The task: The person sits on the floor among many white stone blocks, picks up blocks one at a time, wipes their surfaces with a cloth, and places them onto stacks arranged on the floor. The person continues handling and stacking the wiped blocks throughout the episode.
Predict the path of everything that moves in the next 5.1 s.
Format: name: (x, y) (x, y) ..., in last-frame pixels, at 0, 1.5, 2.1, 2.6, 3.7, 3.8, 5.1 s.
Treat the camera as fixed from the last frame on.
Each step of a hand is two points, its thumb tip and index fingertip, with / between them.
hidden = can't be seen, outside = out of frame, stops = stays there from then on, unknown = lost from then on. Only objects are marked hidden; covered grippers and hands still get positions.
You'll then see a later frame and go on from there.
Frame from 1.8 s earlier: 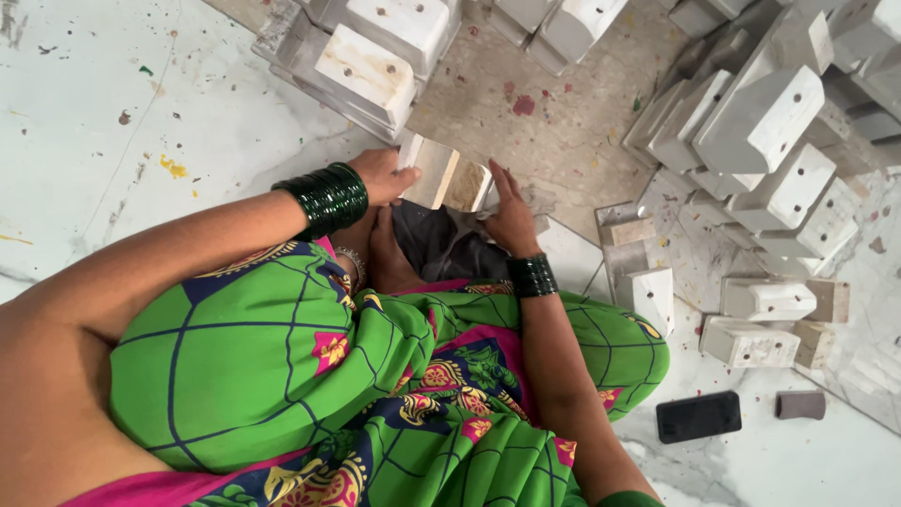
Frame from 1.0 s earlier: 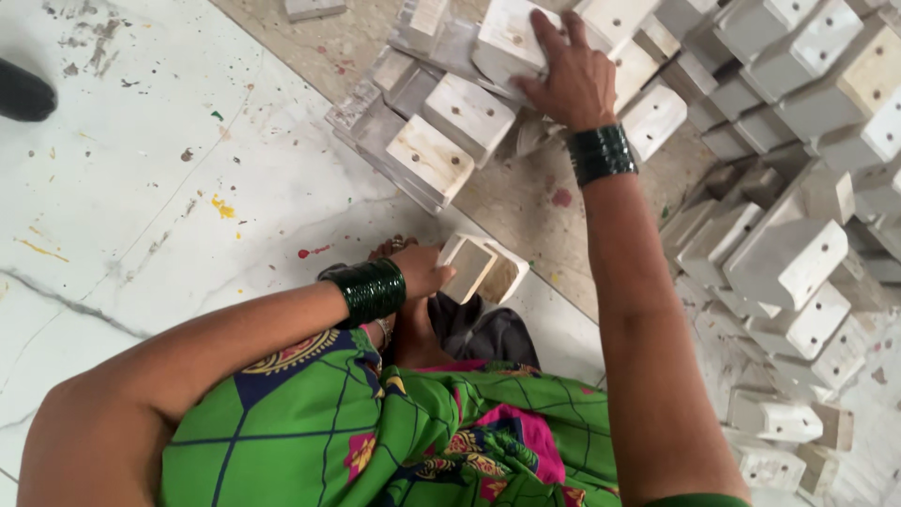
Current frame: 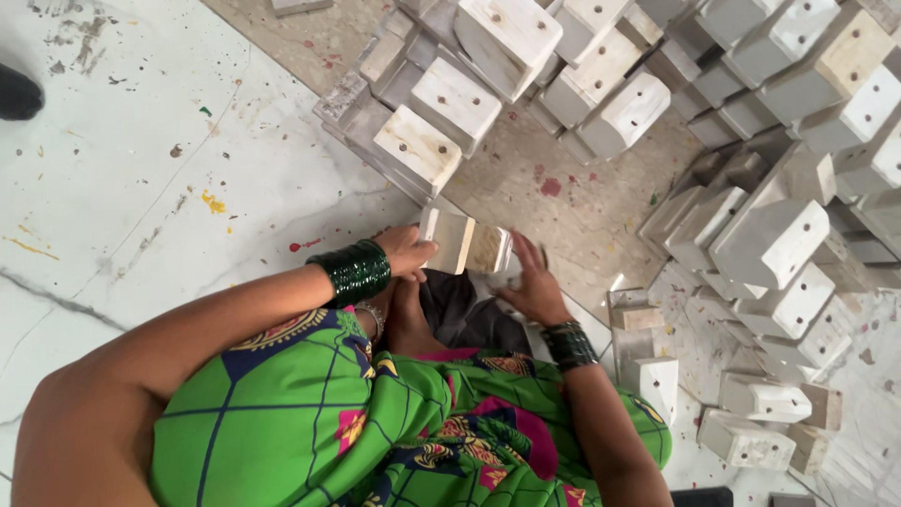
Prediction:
white marble block bracket: (465, 244) (471, 92) stops
off-white wiping cloth: hidden (435, 281) (380, 283) (382, 274) (411, 280) (405, 283) (379, 300)
white marble block bracket: (771, 237) (771, 237) (784, 221) (788, 281) (625, 235) (612, 236) (574, 181)
left hand: (436, 245)/(419, 257) (435, 296)/(442, 250) (378, 289)/(381, 271) (383, 281)/(382, 273) (418, 279)/(432, 237) (416, 281)/(427, 245) (381, 294)/(394, 283)
right hand: (498, 289)/(519, 230) (433, 259)/(428, 240) (723, 228)/(810, 232) (730, 323)/(765, 305) (569, 276)/(634, 243) (566, 275)/(628, 242) (584, 212)/(615, 175)

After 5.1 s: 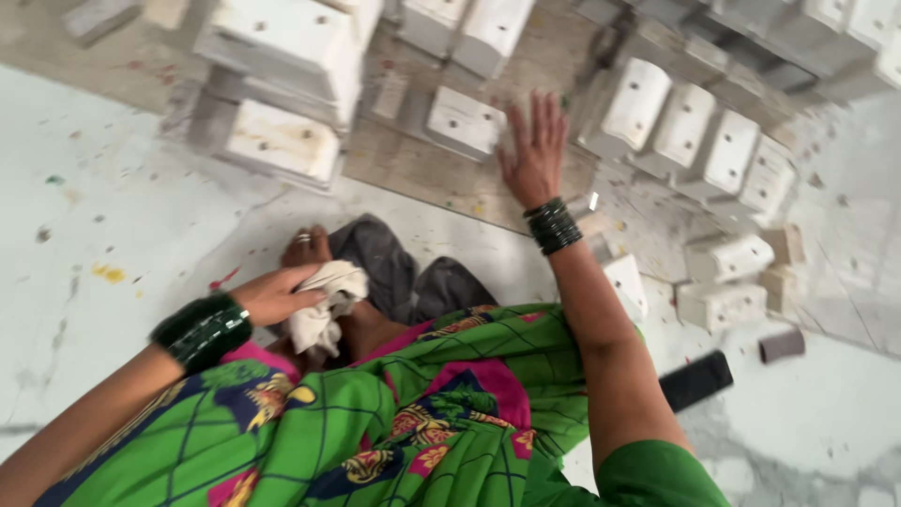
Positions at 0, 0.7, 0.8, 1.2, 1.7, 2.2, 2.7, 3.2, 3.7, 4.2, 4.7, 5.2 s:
off-white wiping cloth: (327, 304) (336, 293) (345, 290) (352, 284) (351, 290) (343, 293) (337, 299) (337, 297) (323, 302) (333, 298) (346, 292) (352, 295)
white marble block bracket: (636, 93) (618, 134) (631, 133) (476, 155) (418, 177) (424, 167) (432, 145) (433, 142) (440, 147) stops
white marble block bracket: (594, 101) (594, 101) (594, 101) (594, 101) (594, 101) (594, 101) (594, 101) (594, 101) (593, 98) (564, 141) (521, 141) (419, 188)
left hand: (324, 299)/(336, 282) (338, 285)/(345, 266) (346, 283)/(352, 261) (358, 275)/(366, 252) (352, 282)/(359, 259) (340, 291)/(350, 271) (337, 295)/(344, 275) (336, 293)/(342, 279) (321, 299)/(335, 277) (333, 295)/(347, 280) (345, 288)/(350, 260) (351, 291)/(354, 259)
right hand: (498, 140)/(511, 90) (611, 146)/(664, 119) (642, 157)/(640, 134) (494, 215)/(527, 143) (458, 203)/(435, 161) (453, 191)/(438, 151) (452, 170)/(438, 130) (448, 168)/(438, 123) (537, 110)/(571, 74) (522, 177)/(569, 132) (507, 208)/(553, 140) (460, 221)/(444, 177)

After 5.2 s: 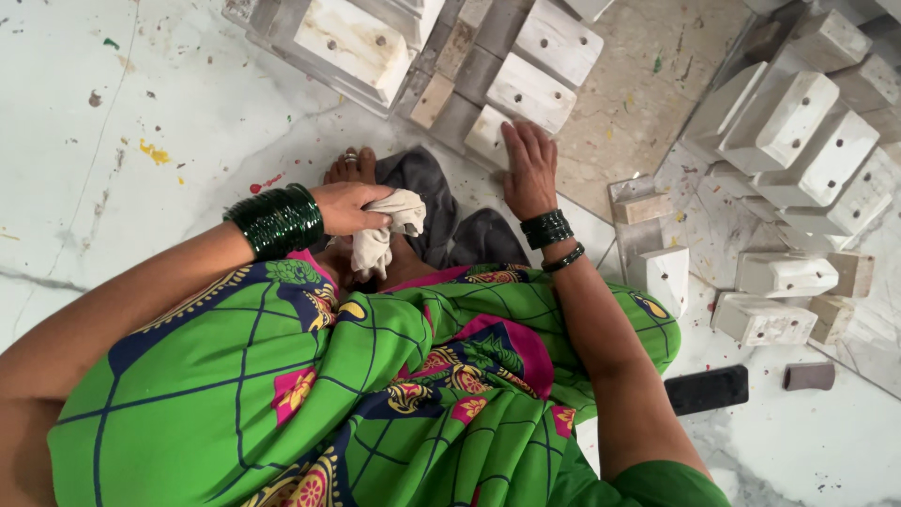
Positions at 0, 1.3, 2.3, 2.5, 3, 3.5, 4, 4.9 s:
off-white wiping cloth: (386, 228) (378, 215) (386, 217) (382, 217) (384, 217) (371, 222) (357, 212) (344, 212)
white marble block bracket: (655, 266) (655, 266) (647, 197) (660, 164) (546, 32) (555, 43) stops
left hand: (386, 224)/(394, 193) (374, 211)/(389, 194) (386, 212)/(399, 192) (384, 213)/(396, 195) (391, 212)/(399, 178) (367, 217)/(370, 205) (350, 203)/(367, 189) (335, 202)/(350, 188)
right hand: (511, 175)/(506, 124) (614, 156)/(669, 134) (655, 185)/(686, 175) (678, 160)/(695, 151) (545, 56)/(601, 2) (656, 150)/(700, 131) (739, 155)/(739, 165) (777, 160)/(730, 136)

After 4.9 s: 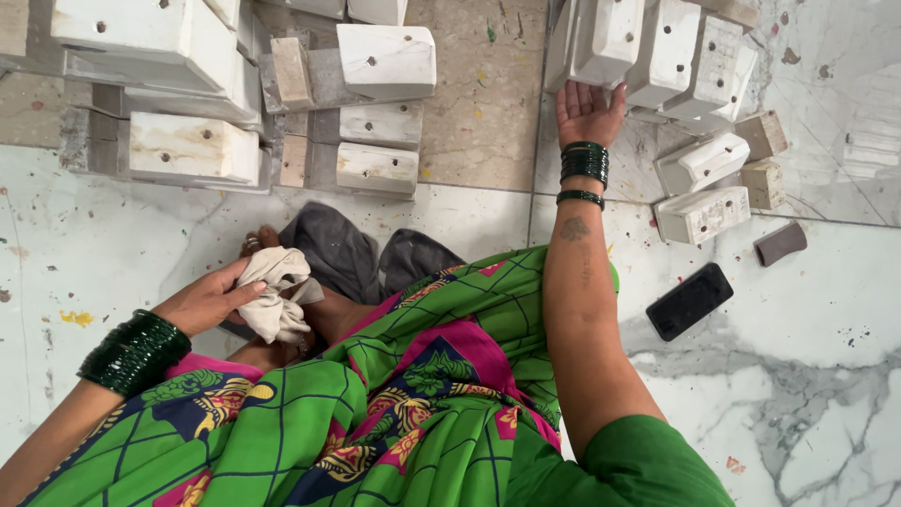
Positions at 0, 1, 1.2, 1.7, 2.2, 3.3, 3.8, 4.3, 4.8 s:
off-white wiping cloth: (277, 292) (283, 286) (287, 282) (291, 275) (299, 272) (287, 273) (282, 280) stops
white marble block bracket: (610, 34) (604, 29) (606, 30) (515, 5) (395, 139) (358, 137) stops
white marble block bracket: (664, 45) (664, 45) (664, 45) (664, 45) (664, 45) (664, 45) (664, 45) (660, 42) (643, 50)
left hand: (262, 286)/(276, 267) (275, 278)/(285, 263) (282, 276)/(290, 262) (298, 266)/(301, 247) (301, 264)/(306, 252) (282, 265)/(293, 250) (275, 271)/(287, 254) (274, 273)/(284, 255) (279, 273)/(293, 256)
right hand: (636, 67)/(593, 64) (628, 45)/(602, 51) (630, 55)/(598, 52) (555, 72)/(505, 43) (458, 114)/(461, 71) (474, 78)/(507, 36) (611, 66)/(679, 26) (630, 75)/(664, 60) (648, 59)/(695, 52)

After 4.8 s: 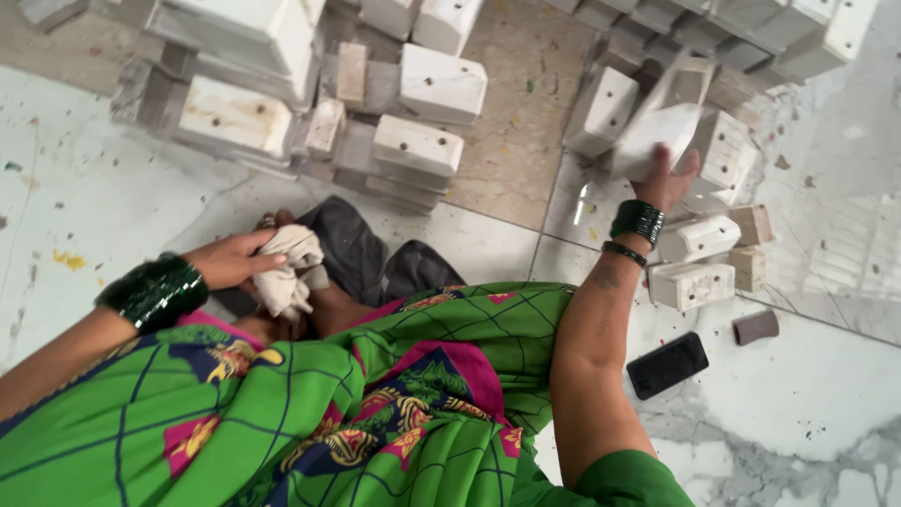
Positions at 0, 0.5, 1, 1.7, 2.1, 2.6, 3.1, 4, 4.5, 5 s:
off-white wiping cloth: (287, 268) (299, 264) (301, 265) (297, 262) (279, 266) (275, 279) (285, 271) (288, 268) (285, 270) (274, 281)
white marble block bracket: (662, 127) (498, 65) (389, 86) (316, 107) stops
white marble block bracket: (604, 104) (604, 104) (604, 104) (604, 104) (604, 104) (606, 96) (586, 116) (531, 139) (474, 162) (469, 180)
left hand: (284, 258)/(300, 246) (302, 252)/(304, 224) (308, 255)/(311, 239) (302, 250)/(310, 238) (273, 256)/(286, 241) (267, 268)/(280, 253) (277, 260)/(289, 246) (285, 260)/(296, 252) (281, 260)/(293, 251) (263, 270)/(275, 258)
right hand: (664, 137)/(703, 140) (533, 106)/(542, 79) (406, 145)/(435, 100) (413, 165)/(414, 124) (555, 116)/(597, 72) (556, 138)/(591, 92) (529, 166)/(565, 115) (502, 179)/(535, 131) (472, 169)/(498, 127) (590, 130)/(649, 100)

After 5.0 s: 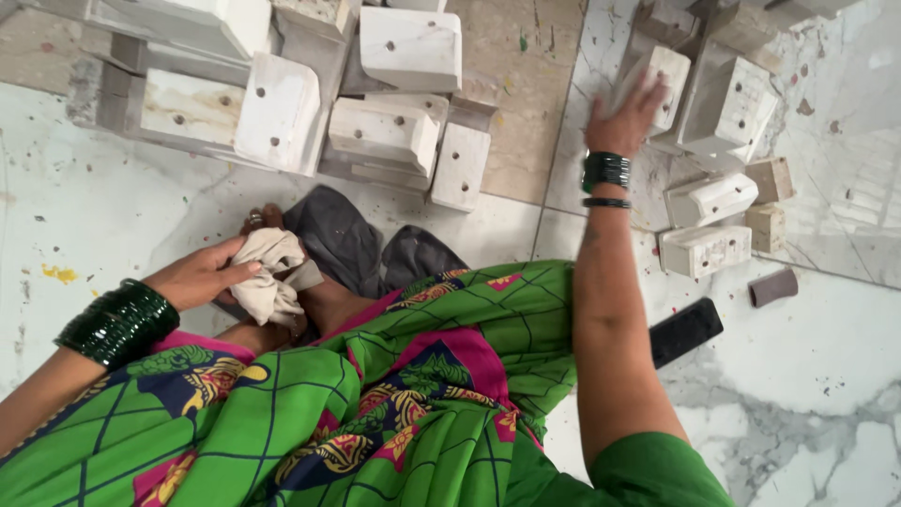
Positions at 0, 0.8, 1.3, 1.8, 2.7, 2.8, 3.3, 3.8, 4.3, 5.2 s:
off-white wiping cloth: (270, 276) (273, 279) (277, 269) (284, 279) (281, 287) (281, 288) (282, 297) (253, 288) (262, 285) (269, 295)
white marble block bracket: (662, 79) (642, 84) (534, 82) (537, 24) (502, 3) outside outside (487, 10) stops
white marble block bracket: (731, 97) (731, 97) (731, 97) (731, 97) (731, 97) (731, 97) (731, 97) (731, 97) (732, 103) (553, 48)
left hand: (257, 267)/(269, 252) (259, 271)/(270, 253) (268, 261)/(283, 243) (272, 273)/(281, 251) (268, 281)/(282, 259) (268, 284)/(282, 265) (267, 294)/(278, 279) (240, 283)/(245, 271) (246, 278)/(257, 260) (252, 290)/(261, 268)
right hand: (591, 88)/(657, 49) (608, 113)/(669, 74) (519, 124)/(550, 73) (511, 57)/(556, 14) (483, 47)/(509, 1) (481, 42)/outside (481, 28)/outside (594, 75)/(645, 26) (680, 124)/(750, 91) (529, 65)/(564, 37)

